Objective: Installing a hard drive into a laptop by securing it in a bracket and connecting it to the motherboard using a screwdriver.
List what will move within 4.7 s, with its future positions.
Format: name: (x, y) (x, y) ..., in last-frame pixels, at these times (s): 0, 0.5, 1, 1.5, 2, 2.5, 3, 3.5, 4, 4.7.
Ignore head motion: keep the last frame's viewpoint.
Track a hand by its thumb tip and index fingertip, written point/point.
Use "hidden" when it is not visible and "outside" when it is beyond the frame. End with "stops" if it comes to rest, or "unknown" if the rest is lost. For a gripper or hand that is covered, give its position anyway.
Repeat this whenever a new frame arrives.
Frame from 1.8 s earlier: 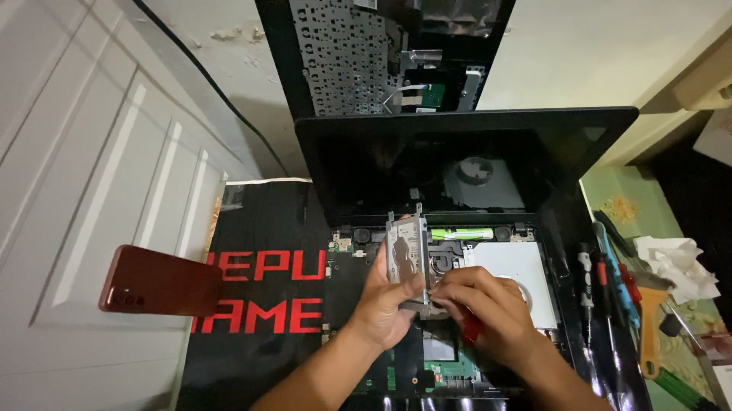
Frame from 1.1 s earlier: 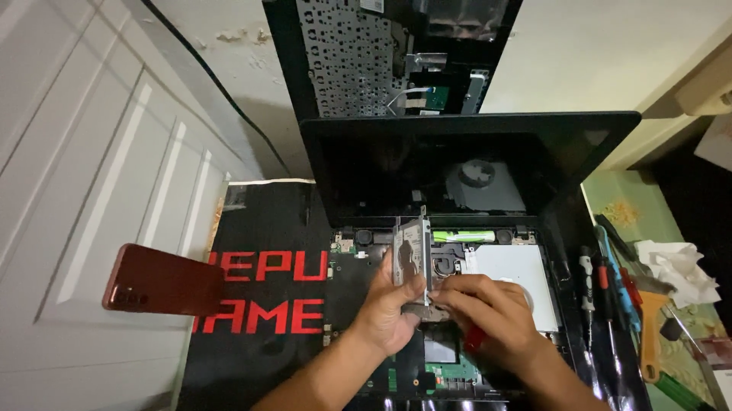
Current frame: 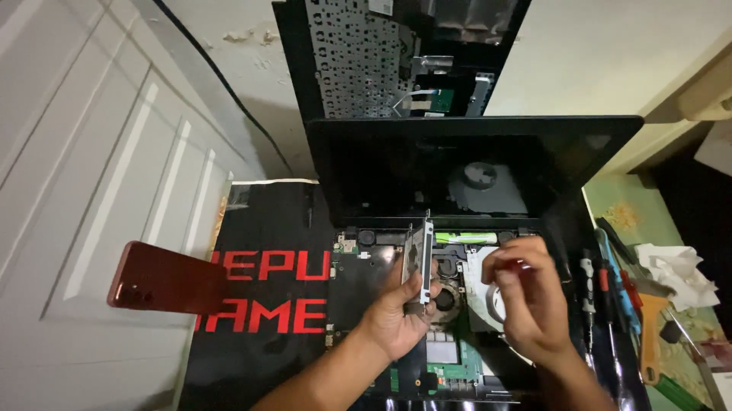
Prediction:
hard drive in metal bracket: (419, 260) (418, 261) (417, 260) (421, 262) (416, 258) (414, 255) (411, 254) (410, 254) (406, 252) (404, 251)
red-handled screwdriver: (517, 268) (498, 286) (494, 283) (494, 283) (493, 294) (492, 285) (491, 280) (488, 281) (484, 276) (487, 274)
left hand: (422, 277)/(425, 258) (423, 278)/(425, 258) (423, 275)/(425, 256) (434, 282)/(427, 250) (429, 277)/(421, 245) (429, 276)/(419, 245) (427, 272)/(419, 244) (429, 273)/(416, 241) (424, 266)/(409, 235) (425, 267)/(405, 229)
right hand: (502, 274)/(497, 258) (498, 293)/(540, 258) (486, 292)/(517, 256) (480, 289)/(513, 254) (470, 301)/(508, 272) (476, 295)/(508, 266) (481, 290)/(508, 260) (470, 290)/(495, 262) (478, 286)/(495, 255) (472, 282)/(500, 252)

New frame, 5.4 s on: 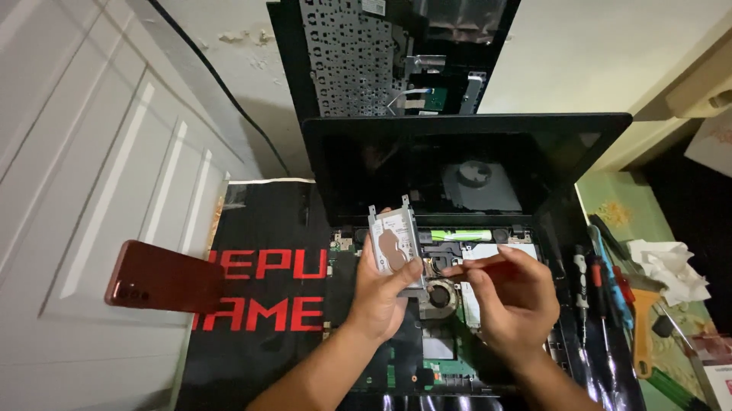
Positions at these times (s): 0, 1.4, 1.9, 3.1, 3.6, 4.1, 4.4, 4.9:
left hand: (419, 262)/(388, 215) (417, 253)/(386, 199) (416, 253)/(385, 200) (412, 249)/(379, 198) (413, 250)/(381, 199) (412, 249)/(379, 198) (415, 251)/(383, 200) (406, 249)/(390, 201)
right hand: (475, 276)/(497, 250) (468, 288)/(459, 270) (469, 288)/(462, 275) (471, 281)/(458, 265) (468, 285)/(458, 273) (467, 281)/(462, 270) (467, 277)/(460, 268) (477, 273)/(477, 269)

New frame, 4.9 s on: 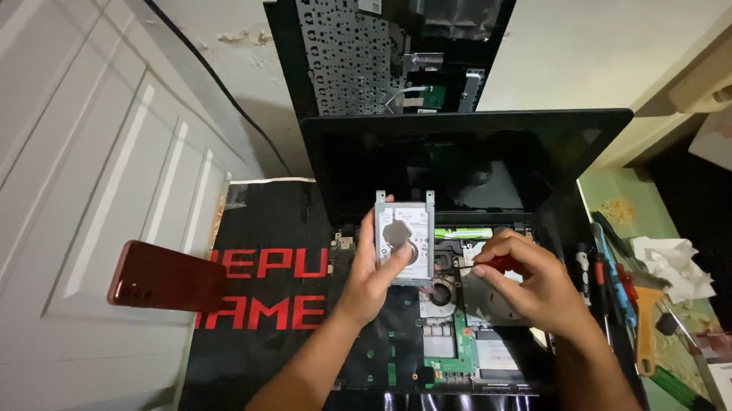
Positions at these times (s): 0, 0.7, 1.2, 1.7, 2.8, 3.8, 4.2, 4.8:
left hand: (406, 249)/(390, 200) (424, 280)/(382, 196) (423, 278)/(381, 199) (429, 269)/(384, 200) (426, 266)/(383, 197) (423, 264)/(380, 196) (424, 267)/(381, 196) (413, 264)/(372, 195)
right hand: (477, 272)/(477, 268) (478, 272)/(470, 263) (478, 277)/(467, 275) (477, 274)/(462, 267) (472, 287)/(462, 265) (475, 285)/(459, 272) (477, 274)/(464, 269) (472, 275)/(462, 270)

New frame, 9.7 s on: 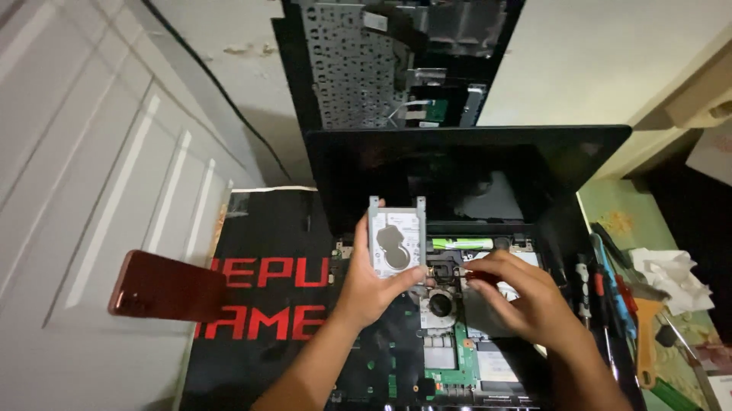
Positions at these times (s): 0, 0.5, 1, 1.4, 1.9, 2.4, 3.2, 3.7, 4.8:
right hand: (473, 288)/(464, 268) (469, 296)/(459, 275) (469, 282)/(453, 270) (467, 289)/(462, 269) (465, 286)/(461, 263) (468, 275)/(456, 275) (460, 289)/(457, 272) (463, 290)/(458, 276) (463, 279)/(455, 294)

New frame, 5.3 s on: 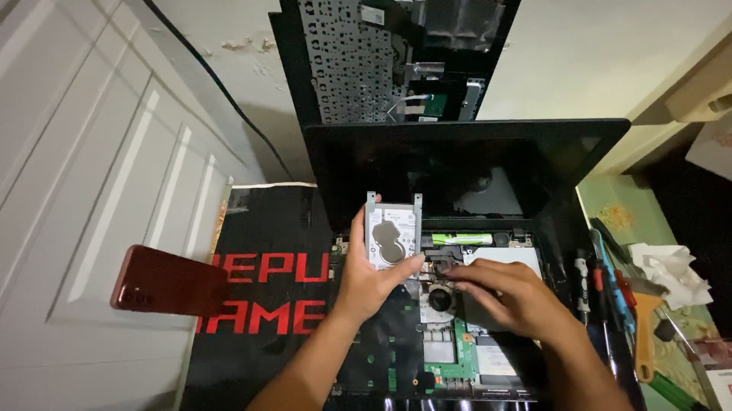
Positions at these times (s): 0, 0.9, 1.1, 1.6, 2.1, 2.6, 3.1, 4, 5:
hard drive in metal bracket: (392, 237) (396, 239) (398, 239) (394, 239) (396, 239) (395, 239) (397, 238) (412, 247) (421, 252)
small round screw container: hidden hidden hidden hidden hidden hidden hidden (508, 304) (578, 242)
left hand: (418, 260)/(377, 199) (421, 264)/(379, 201) (422, 265)/(381, 201) (420, 264)/(378, 201) (421, 264)/(378, 201) (421, 264)/(380, 201) (422, 263)/(379, 200) (386, 245)/(389, 211) (393, 254)/(402, 216)
right hand: (461, 292)/(448, 272) (461, 284)/(444, 277) (464, 287)/(453, 278) (463, 284)/(447, 280) (461, 282)/(447, 281) (462, 288)/(446, 279) (460, 282)/(443, 279) (553, 250)/(550, 257) (564, 263)/(580, 223)

